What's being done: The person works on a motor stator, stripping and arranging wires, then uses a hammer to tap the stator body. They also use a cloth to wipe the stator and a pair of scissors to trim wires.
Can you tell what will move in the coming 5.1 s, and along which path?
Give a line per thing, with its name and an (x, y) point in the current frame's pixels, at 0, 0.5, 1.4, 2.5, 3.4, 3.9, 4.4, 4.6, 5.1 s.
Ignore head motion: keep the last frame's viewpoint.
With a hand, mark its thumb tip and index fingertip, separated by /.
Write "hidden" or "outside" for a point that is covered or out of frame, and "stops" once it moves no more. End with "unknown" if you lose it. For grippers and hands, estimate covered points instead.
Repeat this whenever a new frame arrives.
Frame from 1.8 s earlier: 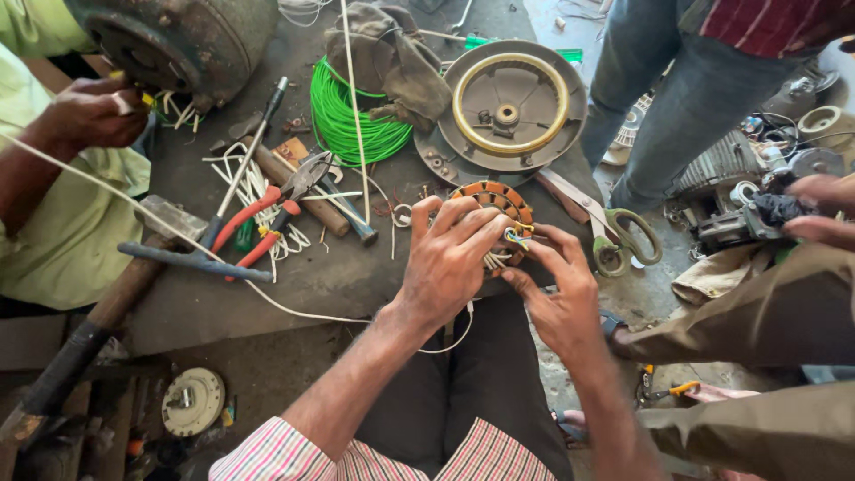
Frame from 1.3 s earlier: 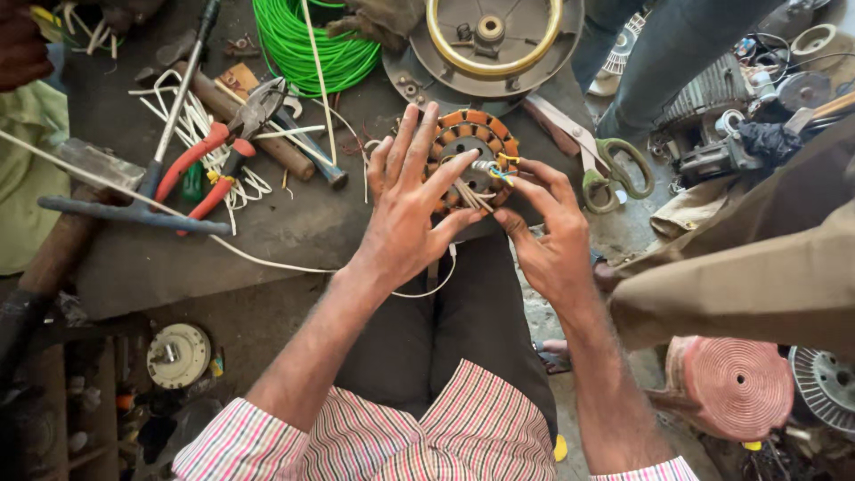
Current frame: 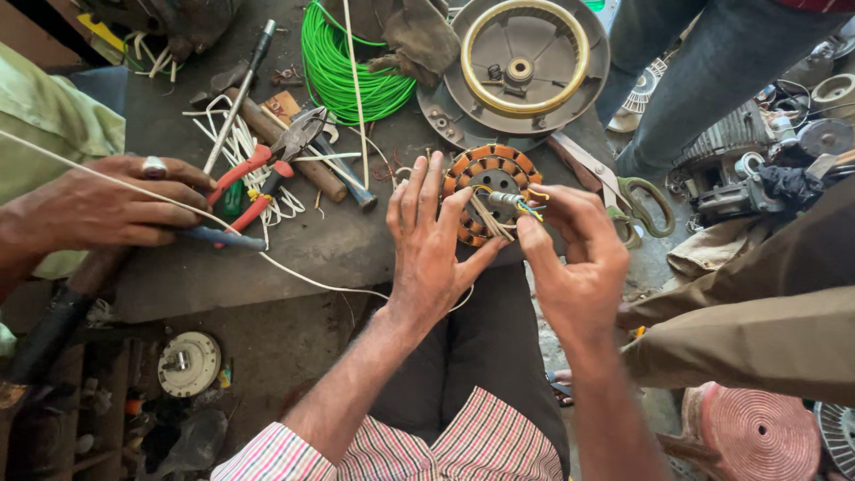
left hand: (503, 241)/(466, 185) (501, 239)/(468, 189) (498, 240)/(464, 188) (495, 240)/(464, 187) (496, 244)/(471, 184) (493, 241)/(465, 180) (486, 234)/(466, 187) (478, 220)/(456, 182) (521, 195)/(524, 171)
right hand: (528, 224)/(538, 192) (527, 208)/(535, 189) (517, 216)/(531, 188) (511, 206)/(520, 185) (510, 196)/(524, 178) (521, 226)/(531, 204) (499, 230)/(501, 210) (537, 231)/(538, 216) (522, 286)/(545, 259)

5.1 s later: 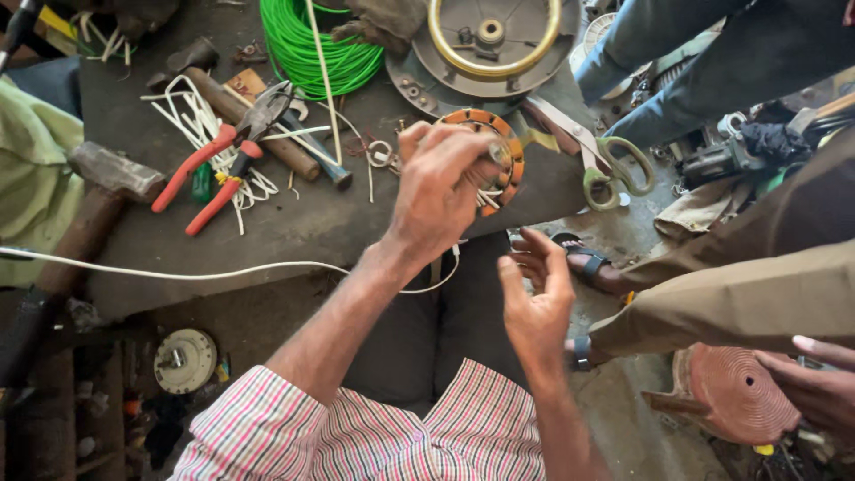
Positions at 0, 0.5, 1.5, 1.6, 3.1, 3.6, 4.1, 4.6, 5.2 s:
copper-wound motor stator with shaft and wires: (477, 163) (540, 280) (531, 338) (538, 342) (560, 291) (561, 339) (522, 363) (513, 350) (498, 354)
left hand: (497, 166)/(498, 140) (497, 187)/(527, 185) (522, 426)/(454, 204) (530, 435)/(463, 207) (435, 289)/(429, 224) (436, 233)/(468, 227) (363, 245)/(402, 256) (433, 391)/(461, 342) (446, 250)/(437, 246)
right hand: (506, 261)/(528, 233) (468, 374)/(630, 240) (449, 381)/(650, 299) (457, 377)/(653, 292) (469, 343)/(662, 243) (553, 447)/(608, 236) (567, 426)/(531, 291) (525, 437)/(525, 278) (456, 460)/(536, 259)

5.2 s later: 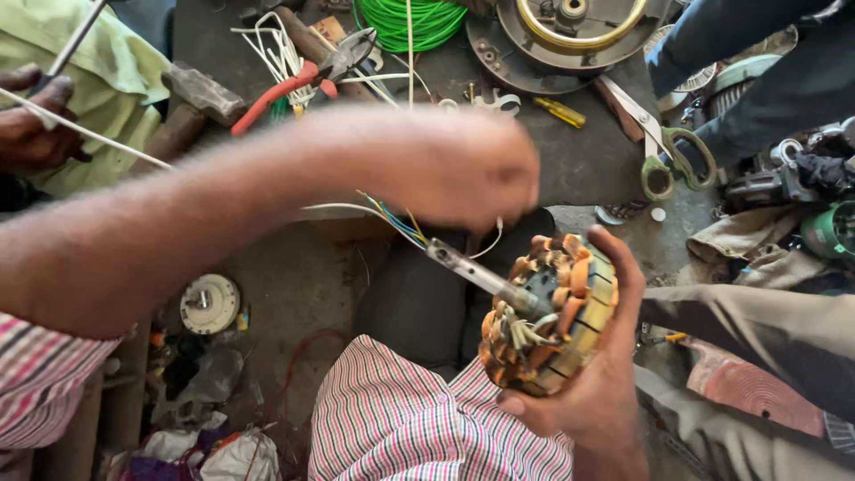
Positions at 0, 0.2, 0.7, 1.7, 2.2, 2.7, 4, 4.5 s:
copper-wound motor stator with shaft and wires: (550, 315) (581, 305) (572, 290) (548, 190) (528, 183) (517, 188) (610, 205) (605, 174)
grey-brown cloth rag: outside outside outside (474, 98) (444, 82) (451, 92) (413, 35) (413, 35)
left hand: (513, 208)/(500, 207) (439, 136)/(454, 110) outside (491, 173)/(500, 161) (474, 165)/(476, 132) (487, 170)/(471, 121) outside (386, 73)/(348, 22)
right hand: (506, 399)/(598, 232) (557, 380)/(624, 232) (565, 345)/(607, 242) (511, 235)/(594, 148) (466, 229)/(597, 134) (455, 238)/(583, 130) (700, 234)/(615, 164) (720, 190)/(588, 143)

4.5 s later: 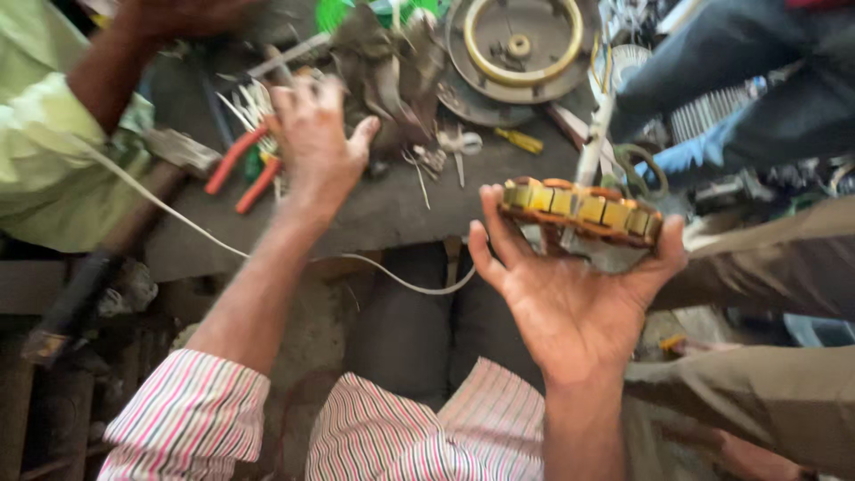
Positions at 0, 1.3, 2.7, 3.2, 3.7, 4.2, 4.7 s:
copper-wound motor stator with shaft and wires: (581, 211) (403, 108) (670, 244) (550, 287) (429, 330) (398, 363) (358, 356)
grey-brown cloth rag: (387, 83) (348, 132) hidden (236, 44) stops
left hand: (368, 118)/(329, 75) (398, 141)/(406, 131) unknown
right hand: (686, 225)/(563, 182) (394, 130)/(445, 89) (695, 306)/(702, 225) (579, 312)/(601, 240) (468, 353)/(489, 269) (492, 366)/(488, 323) (564, 419)/(570, 400)

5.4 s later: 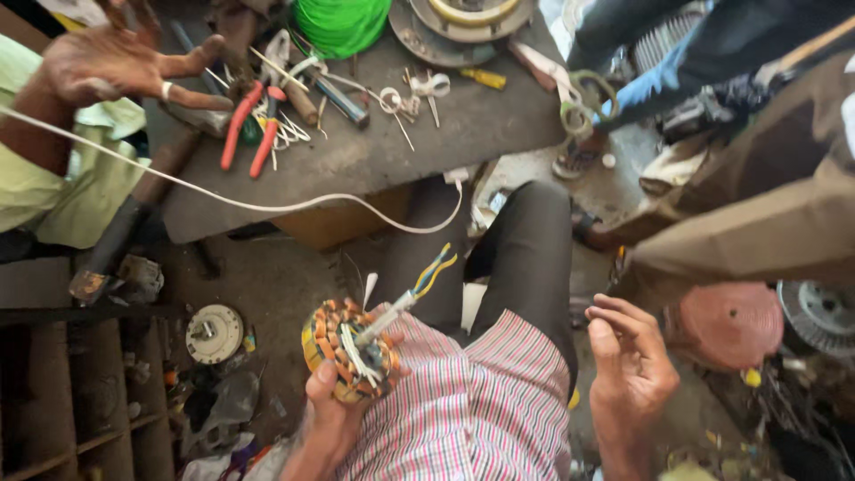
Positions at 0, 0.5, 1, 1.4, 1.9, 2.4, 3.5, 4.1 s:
copper-wound motor stator with shaft and wires: (347, 350) (411, 354) (370, 300) (347, 282) (389, 283) (420, 263) (356, 236) (355, 226)
left hand: (326, 356)/(372, 321) (409, 378)/(421, 315) (361, 322)/(387, 282) (278, 0)/outside (386, 287)/(389, 251) (407, 266)/(425, 237) (335, 233)/(381, 223) (334, 225)/(382, 219)
right hand: (599, 324)/(597, 311) (523, 338)/(515, 315) (493, 179)/(497, 185) (479, 182)/(494, 182) (609, 227)/(616, 222) (781, 264)/(796, 265) (465, 88)/(480, 82) (456, 90)/(472, 84)

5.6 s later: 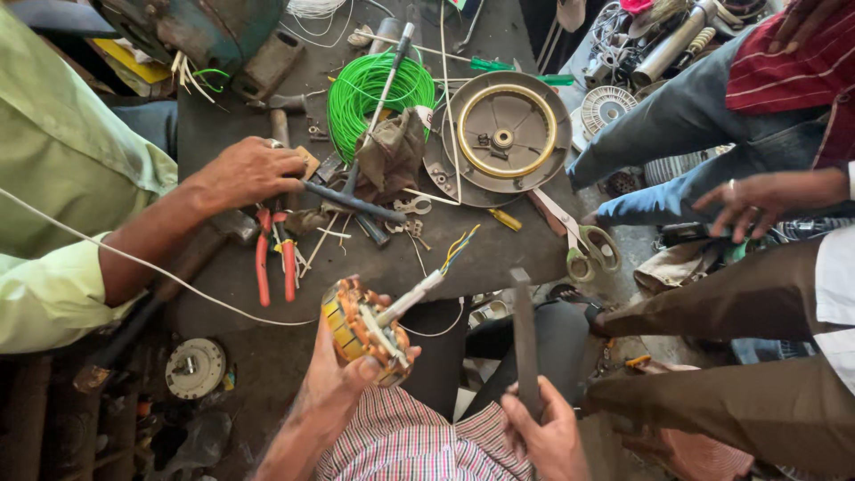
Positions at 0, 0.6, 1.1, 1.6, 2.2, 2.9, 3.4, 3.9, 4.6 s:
copper-wound motor stator with shaft and wires: (366, 330) (440, 308) (455, 317) (468, 322) (456, 330) (423, 325) (446, 331) (437, 306) (436, 312)
flat metal file: (525, 345) (517, 354) (526, 351) (526, 342) (521, 334) (558, 228) (596, 225) (517, 337) (515, 339)
left hand: (372, 357)/(365, 290) (482, 375)/(416, 238) (511, 391)/(423, 242) (522, 387)/(437, 251) (493, 376)/(431, 275) (424, 314)/(398, 294) (404, 325)/(457, 262) (384, 269)/(444, 271) (485, 370)/(410, 240)
right hand: (504, 391)/(507, 390) (522, 388)/(538, 372) (528, 384)/(546, 370) (534, 381)/(550, 366) (534, 346)/(541, 333) (498, 290)/(501, 284) (526, 302)/(523, 299) (535, 369)/(544, 361) (533, 370)/(540, 363)

